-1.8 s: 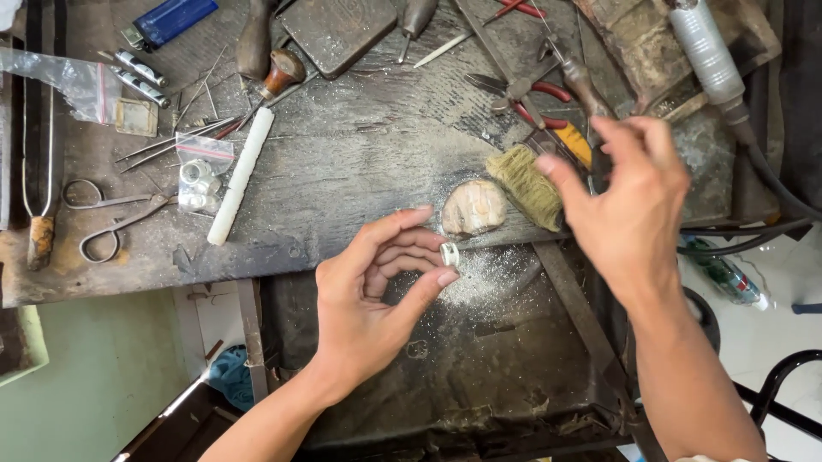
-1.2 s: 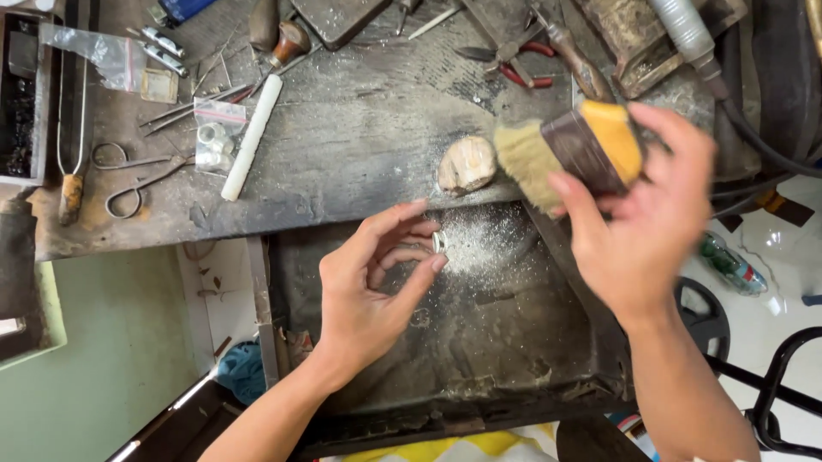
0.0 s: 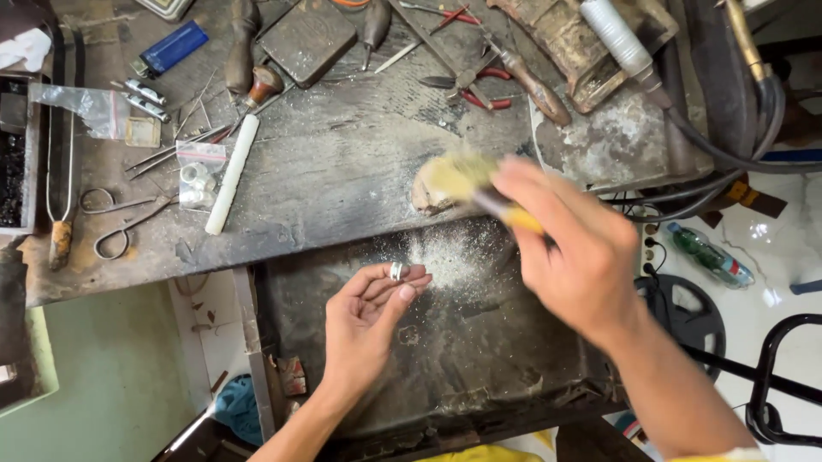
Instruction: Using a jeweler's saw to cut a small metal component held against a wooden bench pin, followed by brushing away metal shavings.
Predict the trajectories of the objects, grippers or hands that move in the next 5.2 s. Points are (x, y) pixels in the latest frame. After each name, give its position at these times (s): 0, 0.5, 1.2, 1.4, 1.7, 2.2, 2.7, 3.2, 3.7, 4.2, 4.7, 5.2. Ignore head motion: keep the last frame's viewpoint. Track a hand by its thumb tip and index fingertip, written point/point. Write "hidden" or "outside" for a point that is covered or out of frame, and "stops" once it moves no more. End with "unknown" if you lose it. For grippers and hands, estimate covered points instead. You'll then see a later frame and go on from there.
small silver ring: (397, 271) (416, 295) (390, 282) (386, 280) (381, 279) (373, 277) (377, 280) (385, 282) (384, 281) (398, 290) (393, 293) (398, 302)
flat brush with short yellow handle: (485, 195) (442, 187) (496, 224) (480, 230) (422, 252) (364, 142) (372, 199) (332, 151) (386, 257) (391, 88) (350, 185) (321, 186)
left hand: (412, 290)/(409, 273) (426, 304)/(415, 307) (405, 292)/(389, 267) (400, 290)/(384, 264) (394, 287)/(378, 261) (386, 283)/(370, 261) (390, 286)/(376, 261) (397, 289)/(383, 264) (390, 290)/(380, 262) (410, 298)/(405, 282) (401, 298)/(404, 283) (420, 311)/(396, 310)
right hand: (508, 194)/(499, 179) (482, 190)/(426, 188) (502, 242)/(471, 223) (504, 254)/(467, 231) (447, 271)/(409, 255) (386, 166)/(368, 137) (394, 224)/(394, 209) (382, 166)/(331, 166) (450, 254)/(425, 267) (411, 144)/(373, 67) (423, 207)/(341, 163) (370, 177)/(316, 198)

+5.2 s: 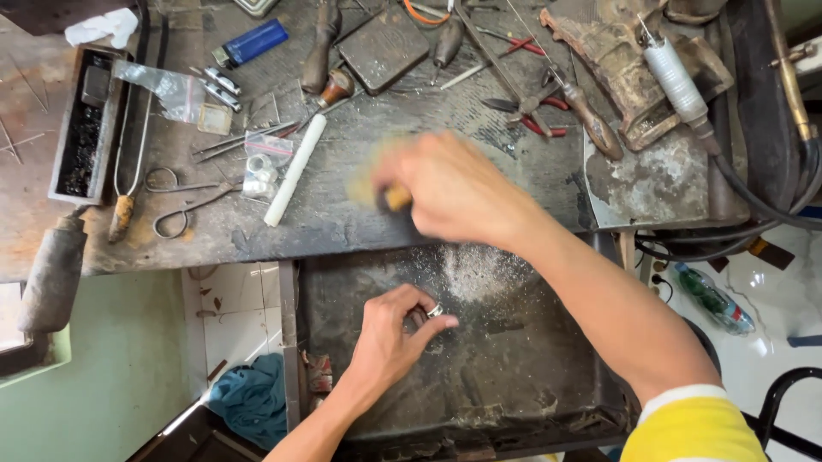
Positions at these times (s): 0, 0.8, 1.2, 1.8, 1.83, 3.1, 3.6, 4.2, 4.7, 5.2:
small silver ring: (434, 311) (438, 310) (434, 306) (446, 303) (436, 301) (273, 252) (287, 256) (351, 269) (401, 277) (413, 282)
flat brush with short yellow handle: (383, 190) (376, 244) (446, 251) (503, 299) (513, 294) (408, 289) (381, 278) (451, 266) (481, 272) (487, 275)
left hand: (457, 322)/(430, 317) (447, 320)/(444, 301) (457, 317)/(436, 307) (447, 313)/(454, 321) (439, 309)/(446, 315) (261, 260)/(282, 257) (273, 264)/(293, 263) (348, 272)/(354, 280) (411, 281)/(399, 284) (423, 288)/(404, 284)
right hand: (433, 187)/(377, 201) (419, 220)/(374, 259) (480, 258)/(457, 258) (501, 310)/(508, 302) (495, 320)/(499, 314) (399, 302)/(412, 305) (370, 288)/(387, 284) (445, 275)/(462, 266) (510, 284)/(490, 269) (532, 279)/(496, 263)

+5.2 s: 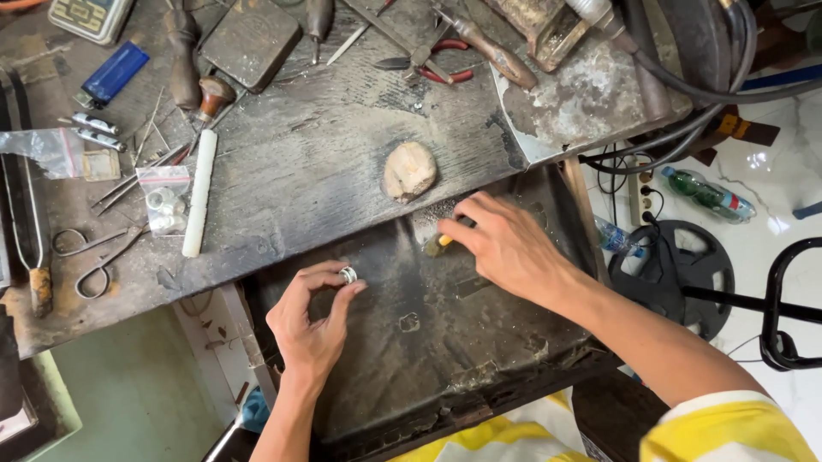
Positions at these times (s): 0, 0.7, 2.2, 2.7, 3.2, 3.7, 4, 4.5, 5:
small silver ring: (349, 275) (338, 270) (371, 275) (375, 271) (391, 275) (410, 255) (412, 247) (397, 223) (418, 182)
flat brush with short yellow handle: (439, 243) (404, 352) (480, 294) (476, 274) (470, 252) (492, 239) (473, 248) (458, 288) (452, 337)
left hand: (361, 277)/(342, 279) (348, 277)/(337, 259) (378, 283)/(374, 265) (384, 278)/(382, 258) (402, 276)/(406, 276) (419, 260)/(415, 268) (420, 260)/(401, 259) (410, 240)/(389, 219) (426, 197)/(415, 174)
right hand: (485, 234)/(444, 228) (424, 353)/(405, 364) (523, 276)/(484, 295) (513, 254)/(468, 261) (472, 267)/(492, 247) (500, 261)/(515, 251) (474, 272)/(482, 249) (463, 307)/(465, 276) (467, 234)/(482, 239)

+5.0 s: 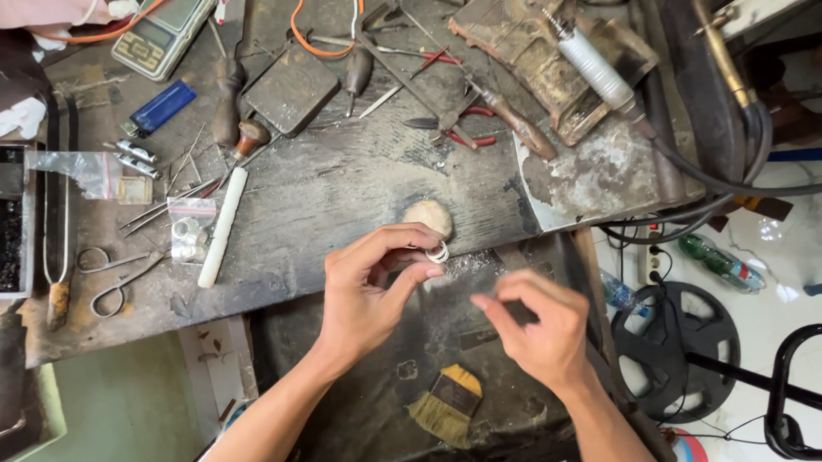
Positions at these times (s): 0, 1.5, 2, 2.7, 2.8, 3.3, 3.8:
small silver ring: (437, 252) (448, 262) (451, 262) (452, 263) (452, 263) (452, 261) (428, 253)
left hand: (443, 267)/(435, 245) (452, 269)/(450, 246) (452, 273)/(447, 239) (453, 274)/(449, 240) (453, 274)/(449, 242) (455, 274)/(450, 253) (437, 265)/(433, 239)
right hand: (477, 301)/(491, 306) (449, 266)/(456, 267) (453, 266)/(460, 267) (456, 267)/(461, 270) (457, 266)/(460, 270) (459, 267)/(464, 268) (471, 268)/(458, 262)

